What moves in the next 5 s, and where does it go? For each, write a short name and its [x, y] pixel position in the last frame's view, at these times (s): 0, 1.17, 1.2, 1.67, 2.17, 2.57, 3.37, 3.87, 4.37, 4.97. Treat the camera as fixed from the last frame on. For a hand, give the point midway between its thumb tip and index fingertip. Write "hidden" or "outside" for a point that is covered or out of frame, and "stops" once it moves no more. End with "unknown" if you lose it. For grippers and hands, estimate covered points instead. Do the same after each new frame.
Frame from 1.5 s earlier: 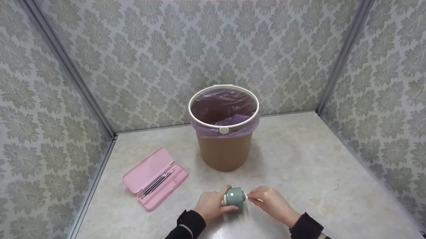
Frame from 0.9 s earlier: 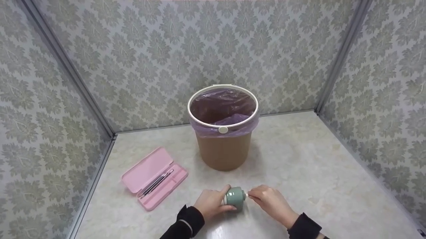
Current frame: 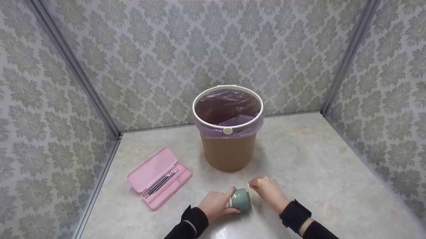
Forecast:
right hand: [248, 186] [248, 195] [249, 196] [250, 203] [249, 209] [251, 207] [250, 200] [250, 195] [247, 186] [246, 185]

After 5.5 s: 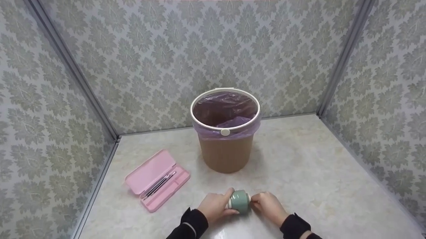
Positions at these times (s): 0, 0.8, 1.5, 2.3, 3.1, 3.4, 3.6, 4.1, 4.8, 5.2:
right hand: [249, 202] [249, 210] [249, 194] [247, 189] [246, 191] [245, 194] [249, 201] [248, 208] [250, 203] [249, 195]

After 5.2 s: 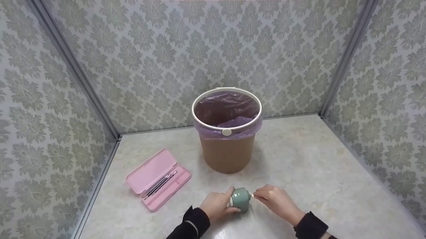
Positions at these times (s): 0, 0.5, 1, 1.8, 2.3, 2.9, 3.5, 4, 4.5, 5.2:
right hand: [250, 195] [247, 187] [245, 185] [250, 204] [251, 207] [249, 188] [246, 184] [248, 190] [251, 202] [251, 208]

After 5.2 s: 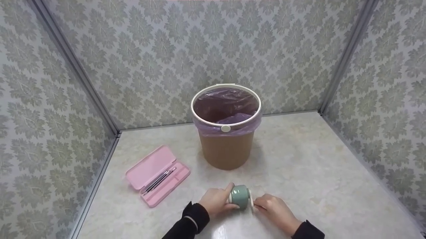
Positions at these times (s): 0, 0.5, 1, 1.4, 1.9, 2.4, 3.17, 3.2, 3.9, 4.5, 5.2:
right hand: [249, 204] [250, 202] [249, 189] [247, 183] [247, 182] [247, 182] [250, 193] [250, 194] [249, 200] [250, 205] [251, 196]

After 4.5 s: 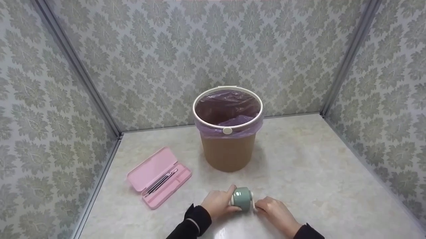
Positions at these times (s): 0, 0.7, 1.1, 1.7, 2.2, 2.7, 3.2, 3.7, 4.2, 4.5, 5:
right hand: [252, 208] [253, 199] [250, 187] [250, 184] [249, 185] [248, 189] [254, 199] [251, 204] [250, 206] [253, 204] [253, 198]

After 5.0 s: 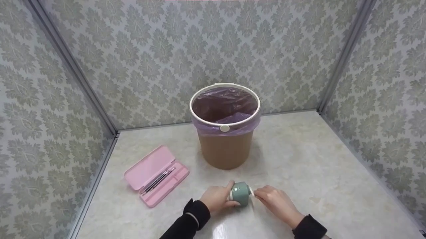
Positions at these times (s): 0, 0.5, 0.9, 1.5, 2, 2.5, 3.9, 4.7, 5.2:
right hand: [250, 195] [248, 185] [246, 179] [246, 179] [246, 183] [251, 195] [252, 198] [247, 179] [248, 179]

